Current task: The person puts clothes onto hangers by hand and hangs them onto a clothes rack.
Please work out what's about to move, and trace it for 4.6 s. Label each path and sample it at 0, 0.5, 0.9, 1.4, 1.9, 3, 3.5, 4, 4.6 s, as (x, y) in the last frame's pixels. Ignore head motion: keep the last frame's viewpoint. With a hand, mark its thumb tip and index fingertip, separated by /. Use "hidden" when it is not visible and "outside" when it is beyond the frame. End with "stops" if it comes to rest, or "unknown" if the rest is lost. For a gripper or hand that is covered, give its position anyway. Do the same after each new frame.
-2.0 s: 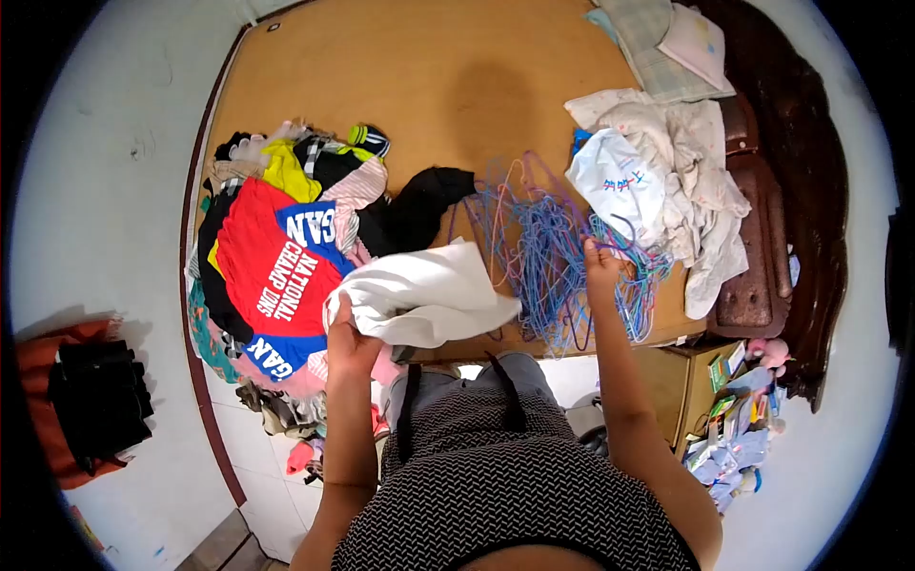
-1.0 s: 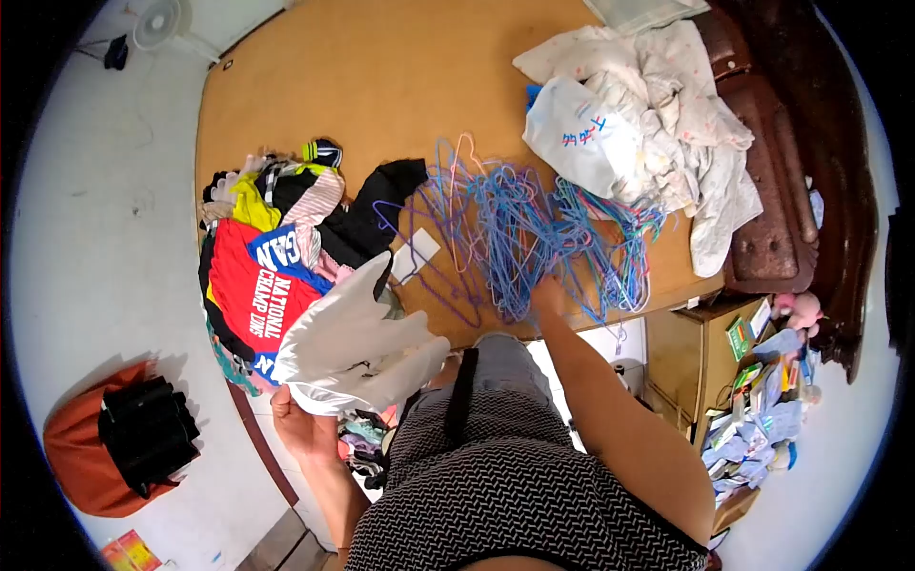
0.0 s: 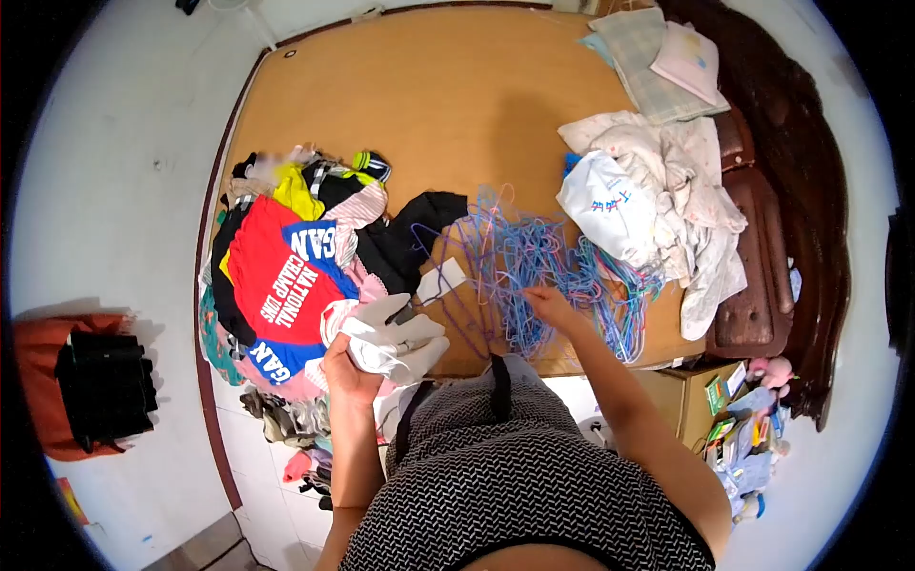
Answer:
white T-shirt with dark lettering: (392, 340) (388, 308) (391, 298) (361, 231) (380, 227) (465, 315) (486, 241) (388, 123) (401, 150)
light blue hanger: (508, 271) (471, 272) (447, 307) (454, 263) (465, 254) (515, 288) (506, 155) (420, 152) (410, 216)
left hand: (348, 328)/(364, 309) (352, 280)/(344, 288) (349, 250)/(347, 263) (394, 282)/(384, 285) (411, 291)/(410, 271) (351, 313)/(344, 295) (355, 345)/(349, 336) (334, 311)/(332, 293) (335, 278)/(335, 285)
right hand: (528, 298)/(523, 291) (496, 323)/(485, 300) (486, 340)/(474, 324) (444, 280)/(434, 284) (436, 289)/(438, 299) (484, 321)/(494, 319) (478, 155)/(486, 152) (394, 157)/(386, 149) (525, 283)/(531, 287)

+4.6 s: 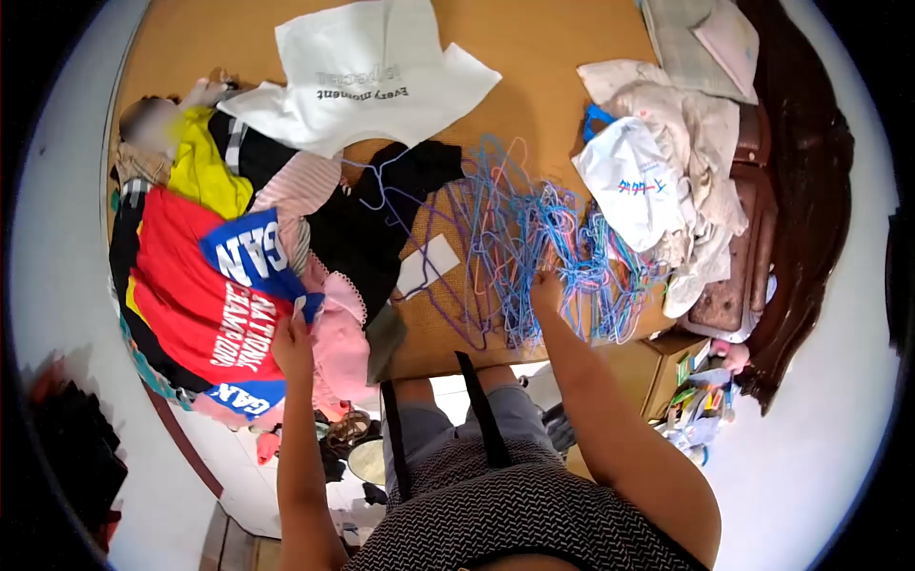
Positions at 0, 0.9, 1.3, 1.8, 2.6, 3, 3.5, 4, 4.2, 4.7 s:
red and blue printed T-shirt: (214, 293) (449, 395) (525, 429) (538, 480) (512, 479) (506, 483) (495, 467) (505, 440) (442, 460) (390, 437)
bright blue hanger: (543, 243) (546, 226) (497, 343) (406, 386) (418, 405) (407, 431) (414, 418) (484, 323) (563, 368) (500, 430)
left hand: (300, 315)/(300, 320) (407, 382)/(430, 355) (502, 429)/(509, 425) (497, 487)/(510, 477) (493, 491)/(495, 481) (494, 483)/(491, 481) (490, 479)/(489, 477) (499, 508)/(499, 500) (407, 518)/(422, 516) (352, 497)/(335, 487)
right hand: (535, 272)/(539, 274) (574, 310)/(580, 308) (528, 459)/(541, 420) (539, 459)/(529, 455) (535, 481)/(522, 475) (521, 503)/(512, 489) (530, 483)/(525, 469) (579, 434)/(577, 422) (641, 464)/(641, 452) (582, 484)/(569, 468)

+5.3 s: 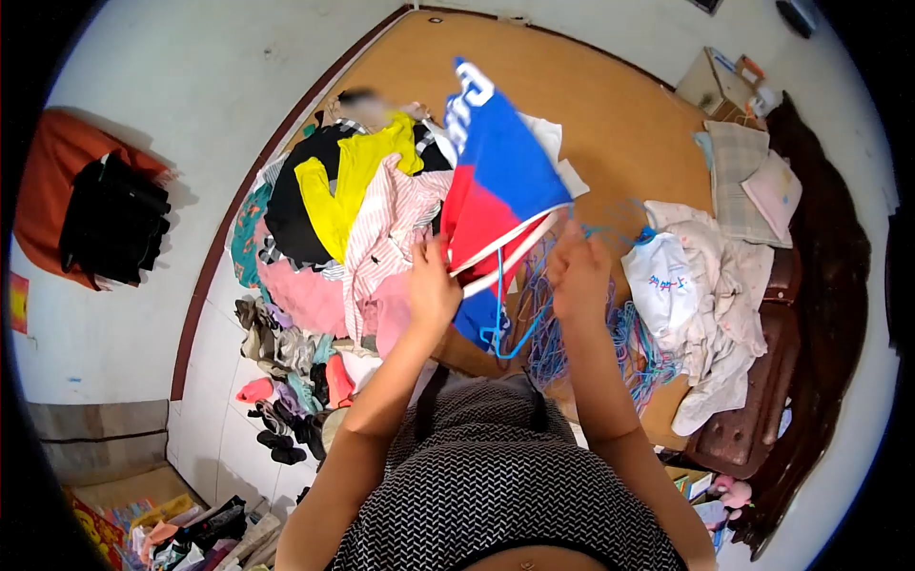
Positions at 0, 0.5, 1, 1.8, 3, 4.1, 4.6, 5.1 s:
red and blue printed T-shirt: (495, 193) (531, 223) (544, 245) (511, 325) (514, 151) stops
pink and white striped top: (390, 226) (390, 226) (390, 226) (390, 226) (392, 202) (461, 199) (528, 246) (517, 286)
bright blue hanger: (532, 278) (542, 281) (554, 278) (582, 293) (488, 211) stops
left hand: (442, 272)/(443, 237) (458, 309)/(463, 294) (464, 302)/(464, 293) (410, 279)/(409, 267) (376, 259)/(374, 257) (412, 237)/(441, 236) (466, 284)/(463, 273) (478, 260)/(490, 270)
right hand: (573, 224)/(564, 235) (576, 214)/(570, 227) (600, 214)/(597, 227) (576, 282)/(568, 281) (449, 281)/(452, 279) (500, 277)/(487, 287) (550, 223)/(524, 224) (519, 260)/(521, 239)

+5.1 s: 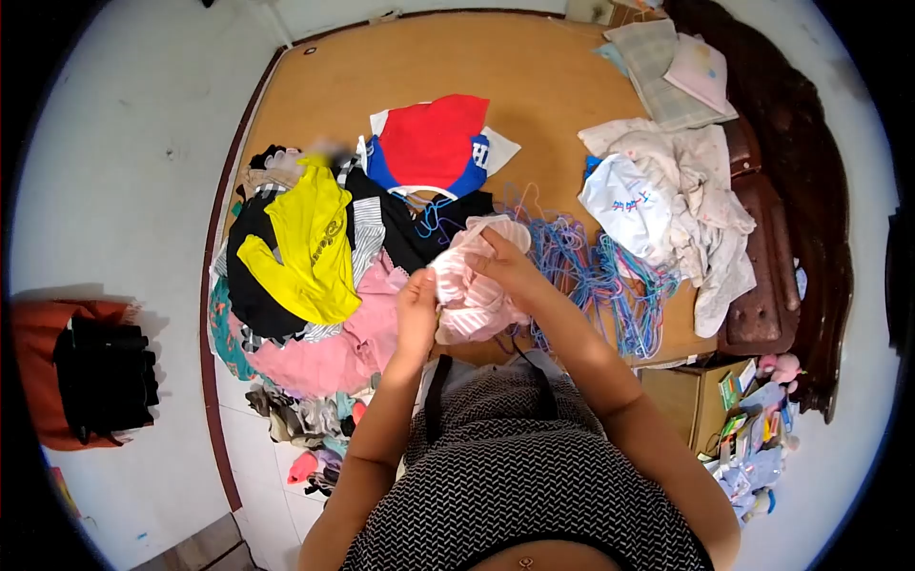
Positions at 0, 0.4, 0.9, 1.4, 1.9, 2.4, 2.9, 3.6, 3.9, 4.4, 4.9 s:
pink and white striped top: (476, 283) (468, 287) (425, 326) (428, 342) (417, 305) (404, 280) (411, 196) (484, 162) (485, 221) (475, 239) (516, 199)
light blue hanger: hidden hidden hidden hidden (586, 214) (488, 291) (495, 257) (537, 183) (493, 187) (555, 183) (555, 139)
left hand: (430, 273)/(446, 277) (389, 285)/(401, 273) (366, 325)/(372, 313) (392, 353)/(357, 337) (403, 317)/(379, 286) (396, 284)/(371, 249) (393, 288)/(376, 262) (474, 300)/(461, 288) (472, 283)/(455, 277) (431, 251)/(411, 242) (458, 325)/(451, 318)
right hand: (466, 259)/(461, 235) (508, 257)/(503, 229) (548, 301)/(547, 306) (513, 286)/(513, 283) (578, 254)/(593, 231) (525, 285)/(508, 279) (495, 189)/(474, 186) (538, 129)/(521, 117) (489, 182)/(479, 180) (534, 177)/(516, 178) (543, 132)/(540, 129)

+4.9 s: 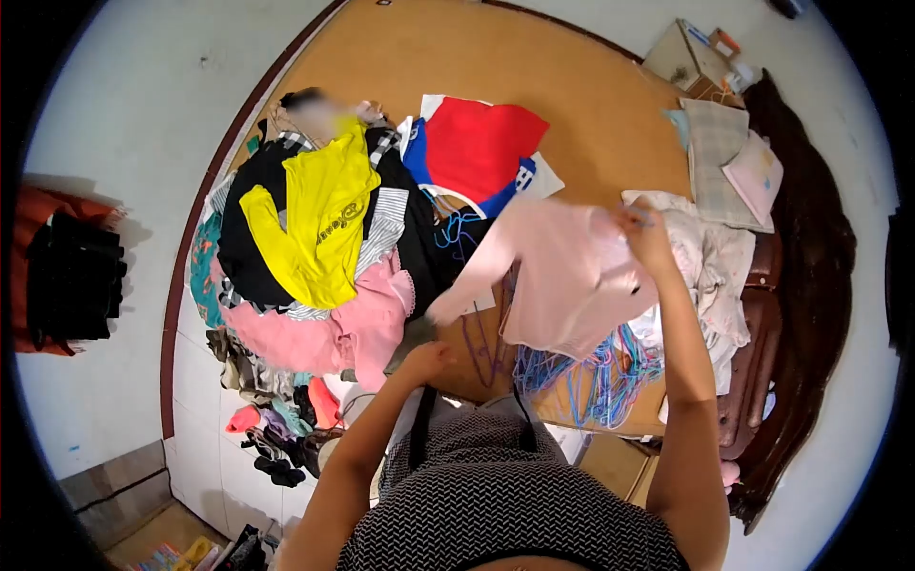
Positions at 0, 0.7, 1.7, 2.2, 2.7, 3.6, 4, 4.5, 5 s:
white T-shirt with dark lettering: (546, 178) (546, 178) (451, 282) outside outside outside outside hidden outside
red and blue printed T-shirt: (476, 151) (476, 151) (416, 220) outside outside outside outside hidden outside
pink and white striped top: (565, 274) (463, 134) (427, 269) outside outside outside outside hidden hidden
light blue hanger: hidden hidden (505, 224) outside hidden hidden hidden hidden hidden
bright blue hanger: (455, 224) (455, 224) (444, 227) outside outside outside hidden hidden hidden
light blue hanger: (626, 228) (460, 203) (520, 230) outside hidden hidden hidden hidden hidden
left hand: (454, 361)/(447, 348) (374, 297)/(374, 286) (361, 334)/(358, 323) outside outside outside outside unknown
right hand: (618, 217)/(616, 212) (465, 197)/(458, 184) (482, 255)/(484, 260) outside outside outside outside outside outside

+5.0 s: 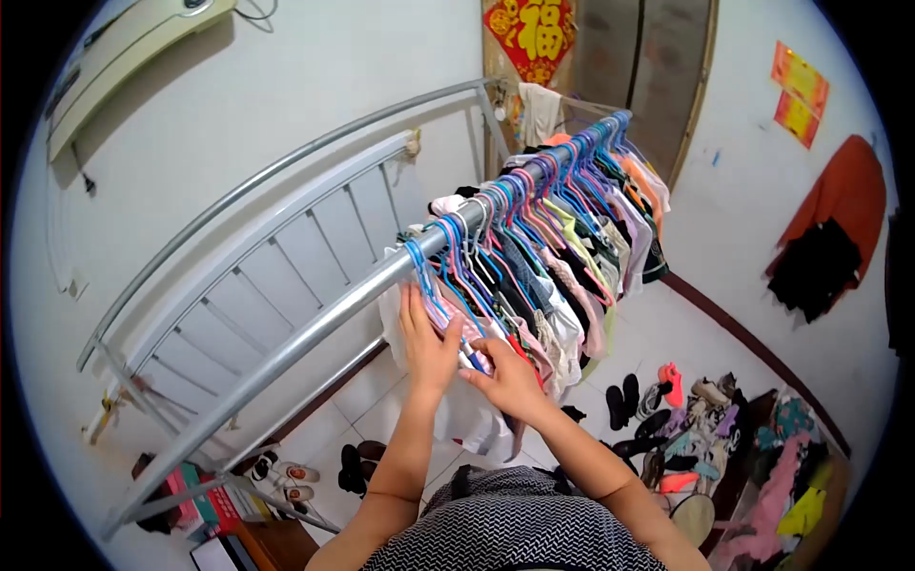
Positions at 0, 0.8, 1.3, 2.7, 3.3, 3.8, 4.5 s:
white T-shirt with dark lettering: (465, 414) (589, 407) hidden hidden hidden hidden hidden
red and blue printed T-shirt: (476, 363) (604, 409) hidden hidden hidden hidden hidden
pink and white striped top: (455, 317) (606, 390) hidden hidden hidden hidden hidden
bright blue hanger: (429, 285) (578, 316) hidden hidden hidden hidden hidden
left hand: (456, 319)/(415, 287) (652, 395)/(650, 358) (767, 529)/(785, 504) (785, 560)/(795, 548) unknown
right hand: (469, 371)/(478, 345) (630, 455)/(636, 444) outside/(728, 570) unknown

